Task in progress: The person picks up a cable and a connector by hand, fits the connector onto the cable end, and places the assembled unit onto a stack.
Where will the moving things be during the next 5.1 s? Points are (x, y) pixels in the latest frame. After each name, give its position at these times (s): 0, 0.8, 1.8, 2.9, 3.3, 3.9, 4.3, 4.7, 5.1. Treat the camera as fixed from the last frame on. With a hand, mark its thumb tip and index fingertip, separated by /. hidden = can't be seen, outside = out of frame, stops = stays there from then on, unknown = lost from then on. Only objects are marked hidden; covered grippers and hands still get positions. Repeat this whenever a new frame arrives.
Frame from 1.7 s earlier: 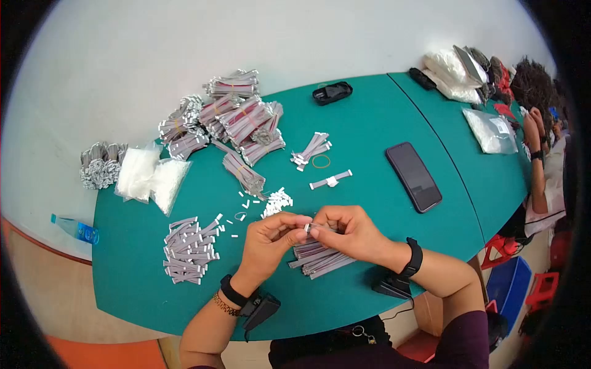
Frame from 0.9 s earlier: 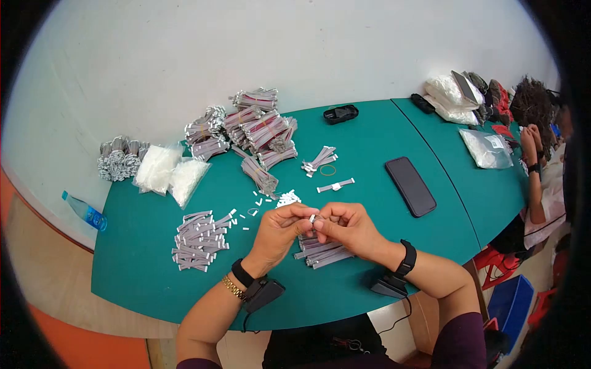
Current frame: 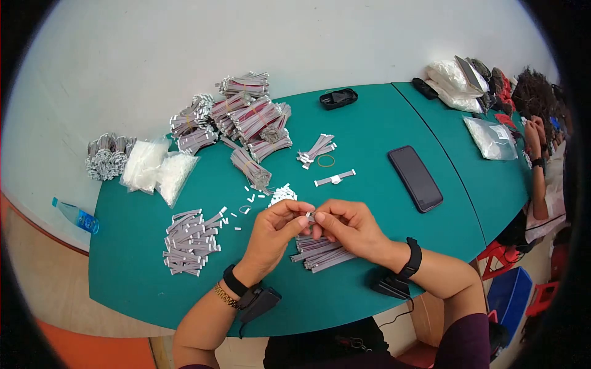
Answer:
right hand: (319, 216)/(314, 227) (317, 217)/(314, 226) (317, 218)/(317, 216) (317, 219)/(318, 219) (316, 221)/(317, 220) (317, 217)/(316, 219) (333, 187)/(345, 155) (347, 172)/(376, 126) (347, 170)/(377, 127)

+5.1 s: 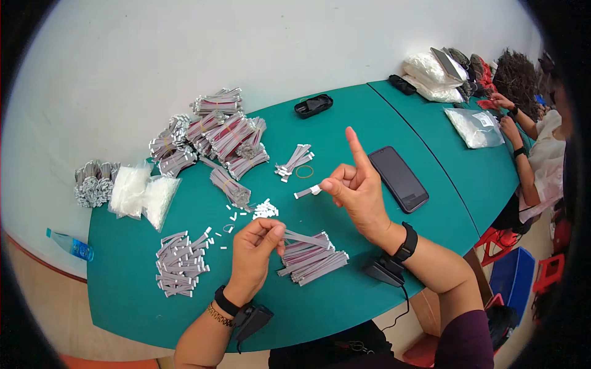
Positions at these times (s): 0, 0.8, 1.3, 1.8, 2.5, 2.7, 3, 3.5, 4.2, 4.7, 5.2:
left hand: (280, 228)/(282, 229) (283, 229)/(286, 226) (284, 230)/(287, 237) (283, 232)/(286, 239) (280, 231)/(284, 239) (280, 231)/(284, 239) (281, 230)/(284, 239) (282, 230)/(285, 239) (283, 230)/(287, 240) (285, 232)/(287, 242) (291, 235)/(288, 241)
right hand: (321, 183)/(350, 134) (293, 235)/(296, 234) (295, 234)/(299, 233) (296, 238)/(299, 238) stops

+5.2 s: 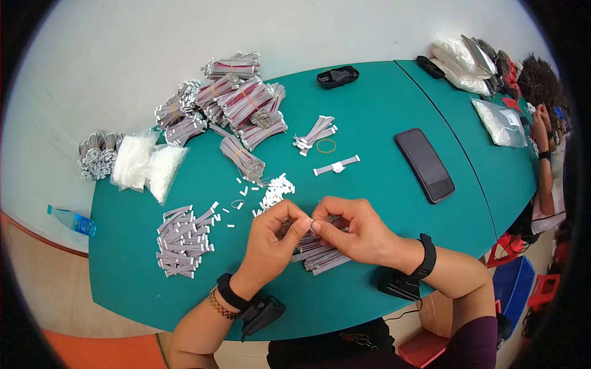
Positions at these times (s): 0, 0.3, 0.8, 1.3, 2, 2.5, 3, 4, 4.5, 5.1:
grey ribbon cable with white ends: (323, 222) (307, 214) (307, 198) (262, 182) (176, 235) hidden hidden hidden hidden hidden
grey ribbon cable: hidden hidden hidden hidden hidden (324, 225) (317, 226) (326, 190) (322, 189) (317, 203)
left hand: (311, 220)/(306, 226) (293, 208)/(294, 213) (276, 196)/(277, 200) (224, 178)/(227, 183) (153, 239)/(154, 240) (263, 204)/(266, 196) (270, 205)/(271, 200) (308, 210)/(304, 202) (297, 201)/(300, 193) (306, 203)/(307, 199)
right hand: (315, 227)/(320, 227) (312, 219)/(315, 226) (325, 200)/(328, 206) (322, 213)/(321, 207) (322, 230)/(323, 223) (323, 231)/(322, 223) (320, 229)/(323, 225) (316, 202)/(318, 200) (322, 191)/(314, 199) (315, 207)/(310, 214)

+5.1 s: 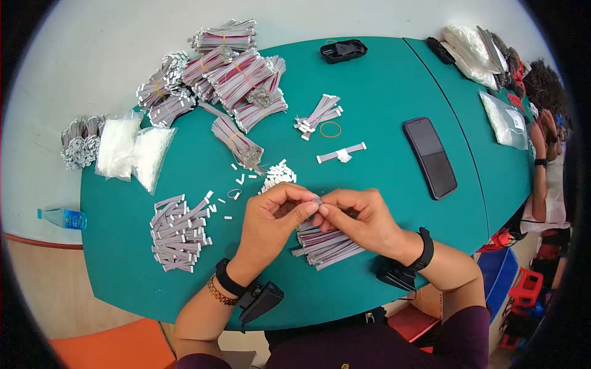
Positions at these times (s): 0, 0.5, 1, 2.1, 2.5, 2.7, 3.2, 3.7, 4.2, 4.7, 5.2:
grey ribbon cable: (325, 204) (326, 201) (328, 203) (330, 198) (331, 199) (331, 200) (332, 202) (331, 200) (335, 194) (333, 200) (337, 208)
left hand: (314, 205)/(314, 199) (314, 205)/(314, 201) (315, 208)/(313, 202) (316, 209)/(314, 201) (315, 208)/(313, 201) (314, 208)/(314, 201) (313, 206)/(314, 205) (304, 198)/(308, 192) (304, 197)/(309, 190) (296, 194)/(306, 191) (306, 201)/(315, 194)
right hand: (323, 209)/(316, 214) (326, 206)/(321, 211) (323, 206)/(322, 214) (328, 201)/(327, 210) (326, 206)/(323, 211) (326, 206)/(325, 211) (323, 208)/(323, 212) (325, 207)/(328, 215) (329, 199)/(328, 207) (327, 207)/(328, 214) (325, 210)/(328, 218)

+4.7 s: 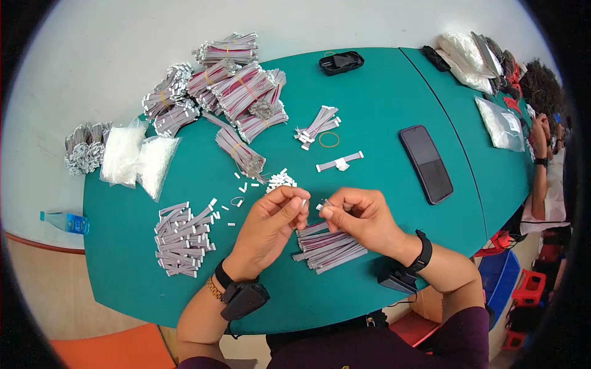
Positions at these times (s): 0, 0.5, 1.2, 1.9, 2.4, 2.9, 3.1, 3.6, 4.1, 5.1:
grey ribbon cable: (331, 206) (335, 213) (336, 216) (337, 216) (338, 217) stops
small white plastic connector: (304, 203) (312, 208) (314, 212) (315, 212) (315, 213) (315, 215) (315, 214) (315, 215) (317, 217) hidden
left hand: (297, 200)/(306, 197) (306, 207)/(314, 200) (310, 210)/(317, 204) (311, 210)/(318, 204) (312, 211)/(318, 205) (312, 212)/(319, 206) stops
right hand: (326, 212)/(327, 219) (324, 215)/(327, 222) (323, 219)/(329, 227) (324, 219)/(329, 225) (324, 218)/(329, 226) (325, 220)/(330, 227) (324, 220)/(330, 227) (325, 218)/(329, 227) (325, 218)/(333, 229) (326, 220)/(334, 230)

